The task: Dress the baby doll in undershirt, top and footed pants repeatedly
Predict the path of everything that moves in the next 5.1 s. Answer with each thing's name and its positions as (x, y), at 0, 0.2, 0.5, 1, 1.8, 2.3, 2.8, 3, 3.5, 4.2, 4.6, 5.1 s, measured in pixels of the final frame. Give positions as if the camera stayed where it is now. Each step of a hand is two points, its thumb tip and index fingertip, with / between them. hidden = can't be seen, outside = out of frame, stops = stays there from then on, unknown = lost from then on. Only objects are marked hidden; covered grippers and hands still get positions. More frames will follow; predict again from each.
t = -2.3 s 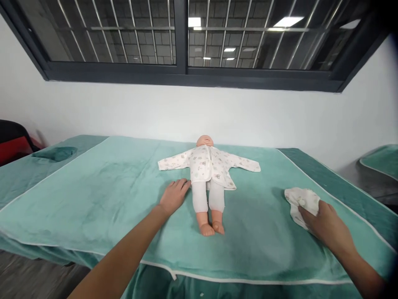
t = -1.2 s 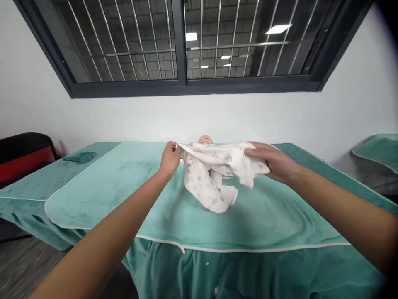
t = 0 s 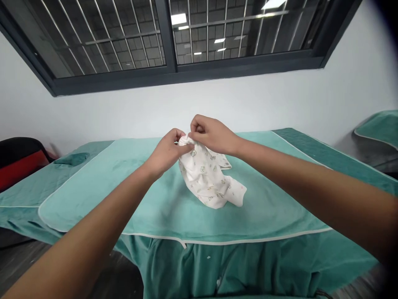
white patterned baby pants: (206, 176) (207, 169) (203, 169) (205, 180) (201, 173) (198, 173) (211, 209) (214, 210) (208, 199) (202, 185) stops
left hand: (196, 147)/(189, 143) (193, 135)/(183, 143) (193, 123)/(194, 135) (204, 140)/(206, 144) (198, 152)/(204, 150) (194, 159)/(201, 155) (215, 190)/(216, 191) (218, 190)/(217, 192) (217, 184)/(220, 179) (201, 165)/(200, 165) (204, 152)/(201, 157) (197, 158)/(197, 161)
right hand: (192, 134)/(196, 134) (190, 123)/(200, 127) (191, 138)/(193, 144) (202, 156)/(196, 158) (198, 132)/(193, 138) (207, 142)/(199, 145) (225, 194)/(221, 198) (227, 193)/(227, 201) (228, 177)/(227, 179) (222, 168)/(219, 163) (199, 162)/(201, 162) (199, 172)/(198, 168)

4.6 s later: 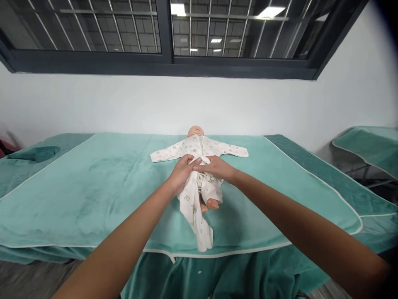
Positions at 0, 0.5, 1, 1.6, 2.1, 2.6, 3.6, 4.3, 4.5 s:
white patterned baby pants: (198, 195) (197, 198) (200, 197) (199, 190) (199, 190) (201, 202) (203, 212) (198, 203) (195, 200)
left hand: (203, 157)/(198, 162) (194, 164)/(192, 167) (199, 176)/(196, 171) (197, 170)/(198, 170) (192, 168)/(195, 169) (193, 181)/(196, 179) (188, 207)/(186, 202) (182, 188)/(184, 187) (182, 178)/(184, 178)
right hand: (196, 168)/(198, 169) (197, 181)/(194, 175) (200, 170)/(201, 170) (199, 173)/(199, 171) (195, 173)/(195, 175) (197, 184)/(200, 185) (196, 200)/(199, 192) (193, 186)/(197, 188) (193, 183)/(194, 185)

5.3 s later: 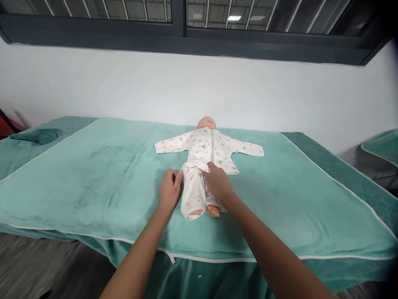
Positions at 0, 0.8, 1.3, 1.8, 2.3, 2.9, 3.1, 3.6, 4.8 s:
white patterned baby pants: (199, 189) (199, 189) (205, 193) (205, 193) (205, 193) (205, 195) (206, 187) (208, 181) (208, 176)
left hand: (182, 171)/(180, 178) (185, 180)/(184, 188) (188, 157)/(188, 158) (205, 158)/(203, 159) (171, 159)/(169, 163) (188, 176)/(187, 177) (191, 161)/(188, 163) (191, 144)/(189, 148) (191, 151)/(195, 147)
right hand: (205, 170)/(207, 174) (202, 171)/(202, 173) (226, 164)/(226, 159) (215, 156)/(218, 160) (252, 166)/(253, 170) (226, 181)/(229, 181) (227, 164)/(229, 167) (223, 142)/(225, 147) (223, 151)/(227, 152)

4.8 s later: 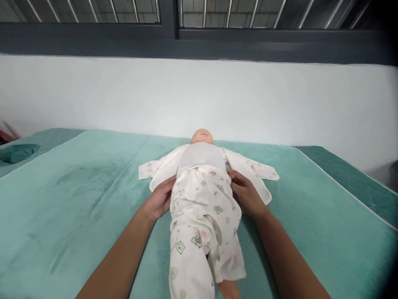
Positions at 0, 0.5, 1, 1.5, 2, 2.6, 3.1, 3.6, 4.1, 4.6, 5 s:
white patterned baby pants: (204, 223) (206, 221) (205, 221) (201, 220) (197, 221) (196, 223) (198, 216) (198, 212) (200, 204) (202, 205) (203, 206)
left hand: (183, 182)/(189, 175) (186, 184)/(188, 172) (186, 181)/(188, 171) (186, 182)/(185, 175) (186, 177)/(182, 175) (182, 180)/(180, 164) (181, 163)/(182, 161) (187, 158)/(185, 161) (187, 149)/(187, 151) (184, 146)/(181, 152) (183, 146)/(181, 150)
right hand: (225, 184)/(232, 186) (223, 178)/(229, 174) (226, 178)/(231, 175) (221, 175)/(220, 173) (219, 178)/(221, 173) (224, 178)/(220, 169) (225, 167)/(225, 168) (214, 163)/(218, 165) (211, 149)/(213, 153) (213, 146)/(215, 153) (211, 145)/(216, 151)

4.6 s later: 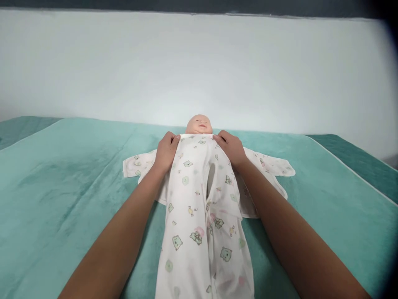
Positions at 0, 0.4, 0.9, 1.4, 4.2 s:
white patterned baby pants: (203, 209) (204, 209) (204, 213) (205, 213) (219, 220)
baby doll: (202, 183) (202, 183) (202, 183) (204, 183) (212, 184)
left hand: (179, 136)/(176, 144) (178, 137)/(176, 142) (181, 152)/(188, 140) (176, 168)/(179, 163) (198, 174)/(201, 170)
right hand: (215, 137)/(219, 144) (213, 135)/(220, 142) (221, 146)/(212, 142) (225, 171)/(219, 169) unknown

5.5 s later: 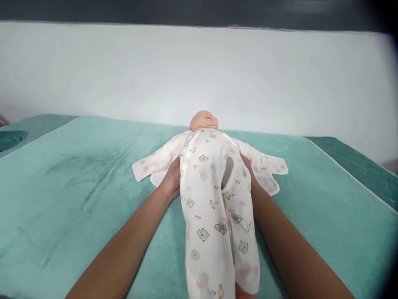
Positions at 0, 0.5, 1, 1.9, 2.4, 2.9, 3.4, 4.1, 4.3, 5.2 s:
white patterned baby pants: (218, 203) (216, 204) (216, 205) (214, 201) (211, 201) (208, 206) (213, 207) (217, 210) (215, 215) (225, 210)
left hand: (198, 161)/(197, 159) (198, 163)/(195, 160) (195, 159)/(191, 160) (184, 152)/(193, 148) (178, 161)/(182, 160) (172, 169)/(170, 177) (173, 211)/(175, 208) outside outside (235, 297)/(248, 292)

